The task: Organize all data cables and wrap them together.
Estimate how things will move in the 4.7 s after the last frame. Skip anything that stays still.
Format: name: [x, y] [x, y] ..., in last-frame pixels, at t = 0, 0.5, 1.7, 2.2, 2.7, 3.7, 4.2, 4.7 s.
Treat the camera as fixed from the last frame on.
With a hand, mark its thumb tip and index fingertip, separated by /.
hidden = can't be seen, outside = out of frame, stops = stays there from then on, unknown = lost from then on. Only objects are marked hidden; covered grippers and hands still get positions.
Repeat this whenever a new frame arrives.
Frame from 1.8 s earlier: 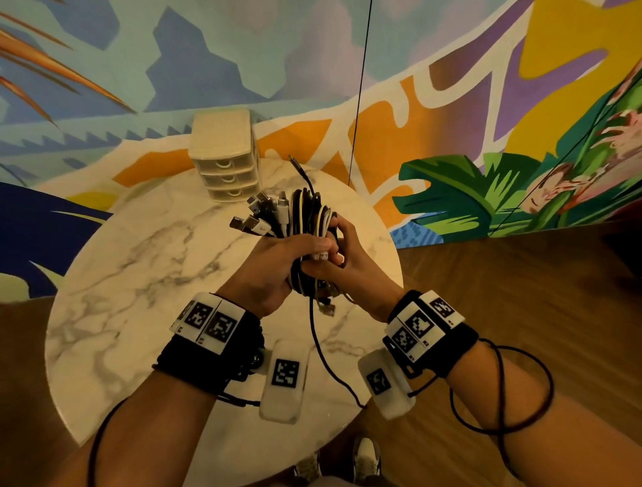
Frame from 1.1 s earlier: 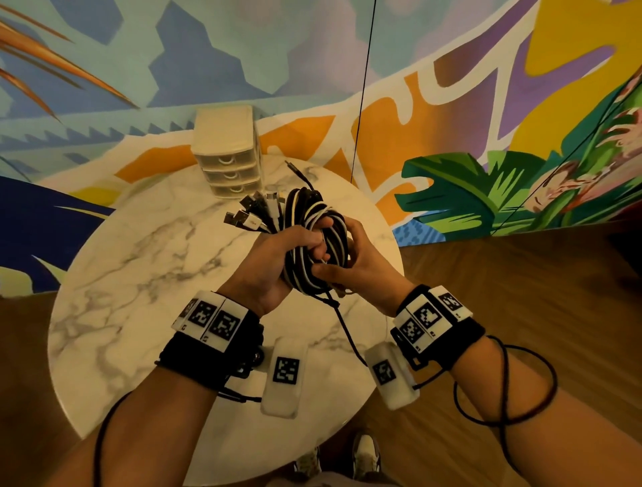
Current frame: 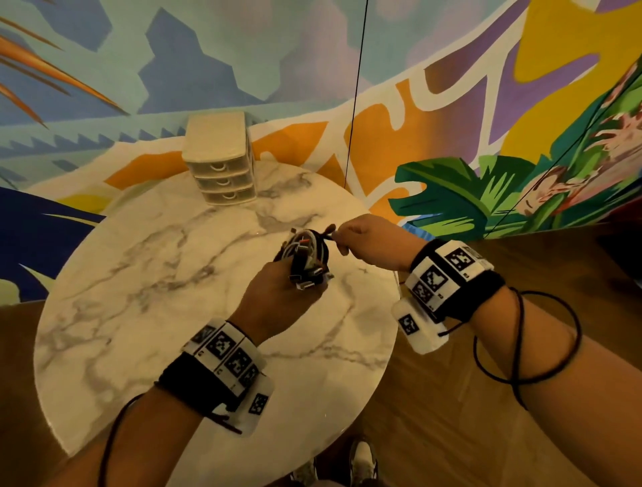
bundle of black and white data cables: [305, 259] [286, 226] [309, 259] [295, 242] [278, 242] [311, 277] [298, 260] [301, 262]
left hand: [324, 280]/[321, 281] [298, 197]/[303, 201] [311, 293]/[317, 288] [321, 257]/[314, 258] [296, 235]/[302, 237] [322, 302]/[324, 290] [309, 258]/[302, 276] [305, 254]/[314, 241]
right hand: [334, 231]/[346, 256] [304, 220]/[307, 251] [339, 240]/[358, 254] [323, 217]/[335, 243] [304, 240]/[308, 272] [346, 249]/[369, 262] [333, 233]/[323, 243] [310, 249]/[315, 270]

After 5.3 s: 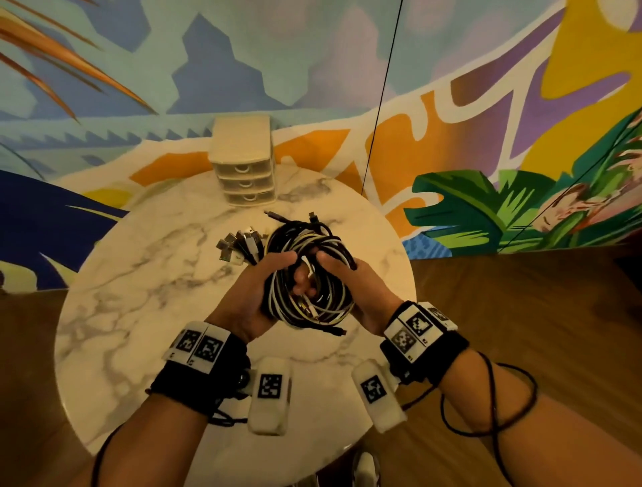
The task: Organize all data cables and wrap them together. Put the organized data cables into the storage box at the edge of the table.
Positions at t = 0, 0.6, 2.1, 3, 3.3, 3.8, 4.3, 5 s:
bundle of black and white data cables: [306, 273] [293, 295] [175, 228] [209, 213] [224, 212] [235, 209] [247, 221] [253, 229]
small translucent plastic drawer: [249, 197] [249, 197] [245, 193] [245, 203] [251, 208] [247, 219] [243, 212] [217, 190]
left hand: [303, 258]/[302, 281] [286, 287]/[288, 281] [162, 219]/[160, 219] [199, 203]/[200, 204] [216, 200]/[217, 202] [230, 195]/[225, 202] [243, 213]/[235, 210] [245, 224]/[235, 217]
right hand: [319, 254]/[307, 264] [307, 274]/[303, 287] [244, 220]/[250, 198] [251, 231]/[249, 215] [255, 239]/[253, 241] [238, 243]/[247, 248] [260, 249]/[258, 243] [224, 213]/[218, 210]

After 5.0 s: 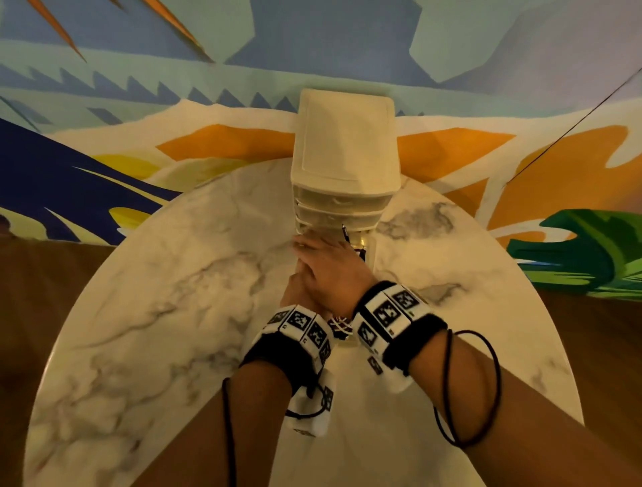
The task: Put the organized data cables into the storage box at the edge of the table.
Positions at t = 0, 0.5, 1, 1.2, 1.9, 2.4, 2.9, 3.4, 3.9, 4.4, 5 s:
bundle of black and white data cables: [341, 291] [336, 296] [342, 297] [338, 291] [327, 289] [329, 282] [324, 274] [321, 262] [327, 263] [334, 260] [336, 257]
small translucent plastic drawer: [343, 289] [343, 289] [343, 289] [343, 289] [343, 289] [343, 289] [343, 289] [343, 289] [343, 289] [343, 289] [325, 250]
left hand: [329, 279]/[311, 257] [327, 274]/[325, 271] [340, 284]/[318, 246] [329, 279]/[317, 249] [320, 279]/[304, 245] [321, 273]/[306, 239] [309, 262]/[300, 231] [312, 263]/[304, 227] [328, 272]/[320, 235] [327, 268]/[317, 238] [329, 259]/[320, 232]
right hand: [303, 264]/[290, 250] [309, 248]/[307, 241] [314, 245]/[309, 241] [338, 244]/[328, 227] [333, 292]/[339, 244] [340, 272]/[335, 233] [338, 258]/[327, 222] [312, 272]/[324, 233] [329, 268]/[329, 233] [312, 320]/[332, 262] [317, 305]/[327, 251]

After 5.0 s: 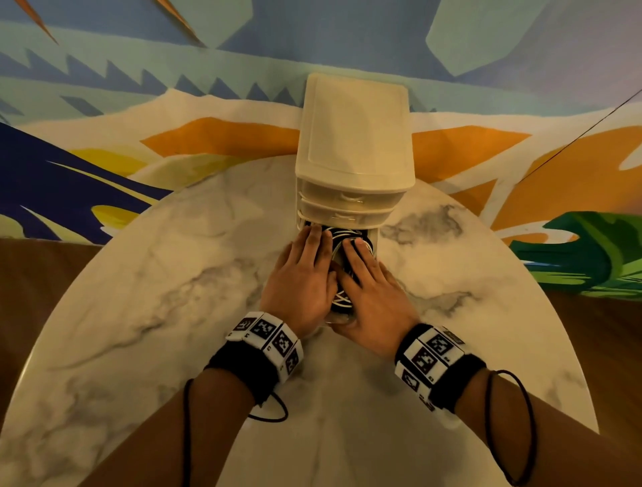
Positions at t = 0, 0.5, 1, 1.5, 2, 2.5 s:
bundle of black and white data cables: [341, 265] [335, 255] [338, 252] [336, 245] [334, 246] [334, 233]
small translucent plastic drawer: [340, 269] [334, 264] [336, 268] [334, 258] [329, 258] [334, 245]
left hand: [334, 268]/[323, 238] [336, 274]/[319, 237] [337, 265]/[322, 229] [342, 280]/[326, 241] [333, 272]/[327, 225] [307, 261]/[312, 251]
right hand: [322, 319]/[331, 259] [327, 301]/[334, 247] [337, 308]/[348, 240] [334, 295]/[330, 242] [332, 283]/[332, 232] [357, 256]/[362, 250]

